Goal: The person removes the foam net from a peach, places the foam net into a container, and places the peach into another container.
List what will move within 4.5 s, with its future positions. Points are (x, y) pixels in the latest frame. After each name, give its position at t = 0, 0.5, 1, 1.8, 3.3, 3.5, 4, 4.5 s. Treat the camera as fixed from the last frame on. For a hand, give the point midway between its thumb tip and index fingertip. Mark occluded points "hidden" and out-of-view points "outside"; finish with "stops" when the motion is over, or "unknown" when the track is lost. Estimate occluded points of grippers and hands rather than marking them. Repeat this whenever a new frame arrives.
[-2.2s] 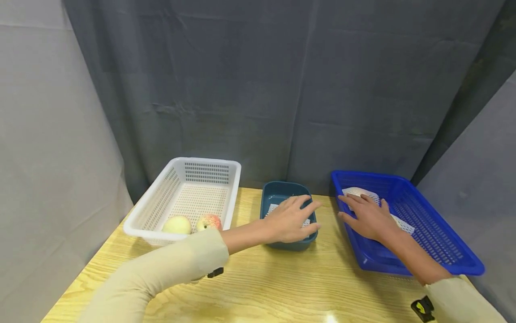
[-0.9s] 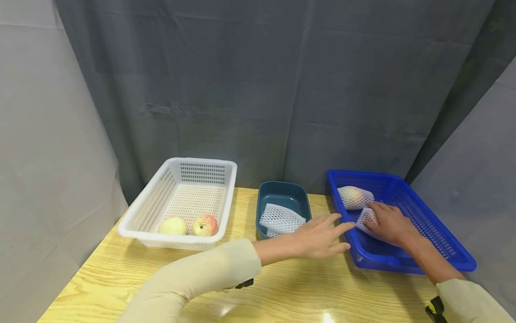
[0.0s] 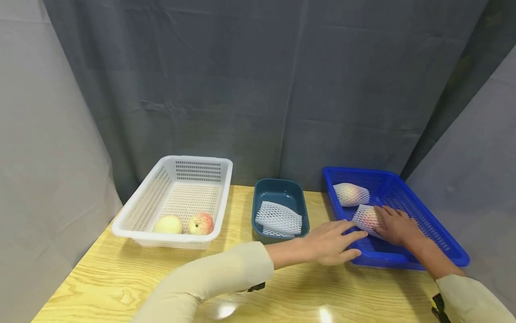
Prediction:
red and yellow peach: (371, 219) (370, 219) (371, 220) (371, 219) (375, 219) (377, 215) (379, 207) (374, 204)
white foam net sleeve: (368, 219) (368, 218) (369, 217) (369, 217) (375, 217) (377, 213) (380, 205) (376, 202)
left hand: (368, 241) (375, 244) (379, 247) stops
right hand: (379, 217) (375, 217) (377, 220) (374, 218) (378, 219) (379, 214) (380, 206) (375, 203)

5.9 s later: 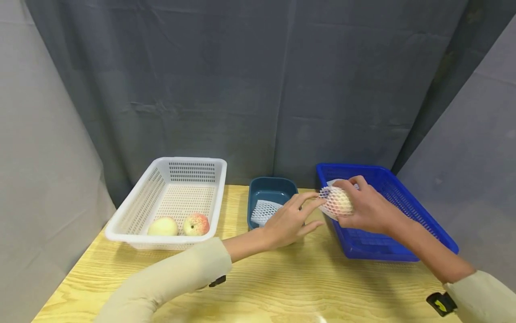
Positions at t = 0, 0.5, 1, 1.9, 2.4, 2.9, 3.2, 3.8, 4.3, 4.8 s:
red and yellow peach: (340, 201) (327, 208) (316, 213) (302, 234) (297, 245) (293, 256) (289, 263) (283, 267) (282, 267) (280, 264)
white foam net sleeve: (336, 201) (323, 208) (312, 213) (298, 235) (293, 246) (290, 257) (286, 263) (281, 267) stops
left hand: (330, 211) (313, 207) (297, 212) (287, 227) (281, 239) (280, 245) (278, 245) (274, 249) stops
right hand: (340, 201) (329, 207) (319, 211) (305, 233) (300, 242) (296, 252) (293, 258) (287, 263) (285, 261) (286, 259)

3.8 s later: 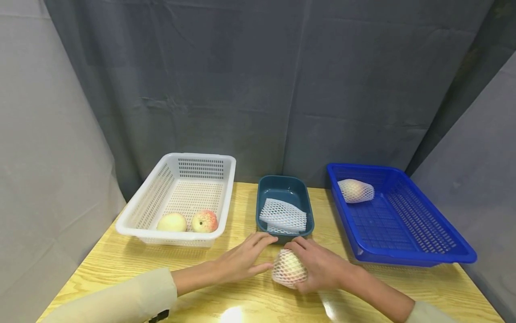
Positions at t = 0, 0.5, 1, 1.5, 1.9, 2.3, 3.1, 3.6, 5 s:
left hand: (282, 249) (280, 250) (279, 251) (279, 251) (278, 249) (279, 241) (275, 238) (269, 244) (276, 245)
right hand: (296, 264) (294, 262) (294, 259) (294, 255) (295, 253) (298, 246) (307, 241) (314, 245) (295, 259)

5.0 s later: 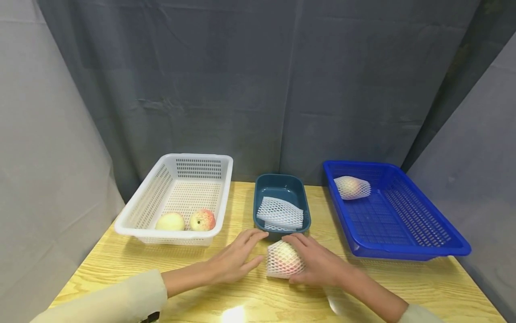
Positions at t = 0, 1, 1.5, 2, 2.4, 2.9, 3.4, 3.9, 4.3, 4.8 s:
red and yellow peach: (286, 257) (290, 244) (288, 245) (284, 244) (279, 240) (263, 229) (244, 219) (229, 207) (220, 206) (209, 200)
white foam net sleeve: (285, 259) (287, 245) (285, 246) (281, 247) (282, 242) (286, 222) (277, 192) (274, 189) (274, 192) (271, 198)
left hand: (273, 243) (276, 242) (281, 243) (287, 246) (281, 239) (269, 228) (251, 219) (237, 209) (228, 208) (219, 201)
right hand: (292, 255) (298, 241) (295, 241) (290, 241) (291, 235) (300, 212) (297, 191) (293, 189) (291, 196) (283, 205)

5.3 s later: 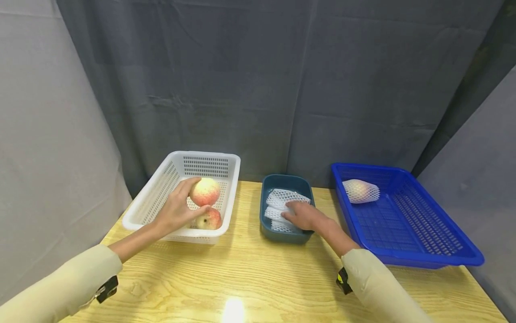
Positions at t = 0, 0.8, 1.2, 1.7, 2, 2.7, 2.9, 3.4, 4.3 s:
red and yellow peach: (205, 192) (199, 190) (197, 192) (196, 192) (195, 195) (194, 198) (194, 200) stops
right hand: (290, 207) (290, 199) (287, 196) (269, 196) (258, 200) (237, 213) (232, 215) (228, 216) (227, 217)

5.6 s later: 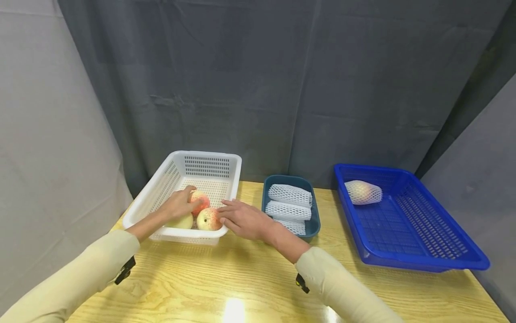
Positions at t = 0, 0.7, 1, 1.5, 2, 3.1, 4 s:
left hand: (208, 193) (203, 186) (209, 182) (229, 181) (257, 192) (290, 202) (329, 211)
right hand: (227, 216) (228, 215) (235, 209) (255, 202) (273, 197) (312, 195) (336, 195)

